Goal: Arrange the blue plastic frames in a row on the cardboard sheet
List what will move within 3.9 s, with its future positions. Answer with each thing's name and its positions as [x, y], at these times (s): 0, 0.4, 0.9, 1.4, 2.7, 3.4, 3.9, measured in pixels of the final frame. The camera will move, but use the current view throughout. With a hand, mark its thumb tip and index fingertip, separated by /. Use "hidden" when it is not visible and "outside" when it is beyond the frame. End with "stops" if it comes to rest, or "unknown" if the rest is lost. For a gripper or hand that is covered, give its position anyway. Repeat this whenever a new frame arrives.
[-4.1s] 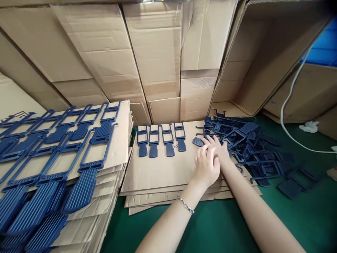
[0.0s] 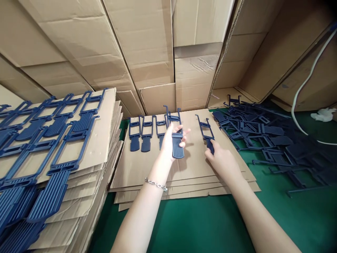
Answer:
blue plastic frame with ribbed paddle: [175, 134] [156, 129] [167, 126] [190, 130] [194, 128] stops
blue plastic frame with ribbed paddle: [206, 134] [199, 136] [188, 128] stops
bunch of blue plastic frames: hidden hidden hidden hidden [229, 124] [236, 116] [250, 113]
left hand: [174, 124]/[183, 127] [153, 120]/[161, 124] [168, 128]/[169, 122] [194, 135]/[190, 125] [202, 154]/[194, 140] [206, 154]/[203, 139] [222, 156]/[210, 123]
right hand: [208, 150]/[211, 141] [200, 151]/[203, 142] [187, 140]/[191, 133] [193, 145]/[198, 132] [223, 131]/[234, 122] [234, 128]/[240, 112] [233, 122]/[238, 108]

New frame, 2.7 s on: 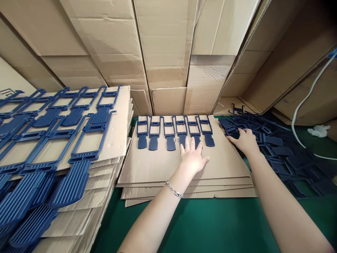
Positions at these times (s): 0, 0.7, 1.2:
bunch of blue plastic frames: [234, 130] [241, 123] [265, 119]
left hand: [210, 156]/[201, 142] [214, 156]/[211, 142] [235, 157]/[223, 126]
right hand: [228, 136]/[239, 129] [239, 134]/[246, 120] [249, 126]/[253, 114]

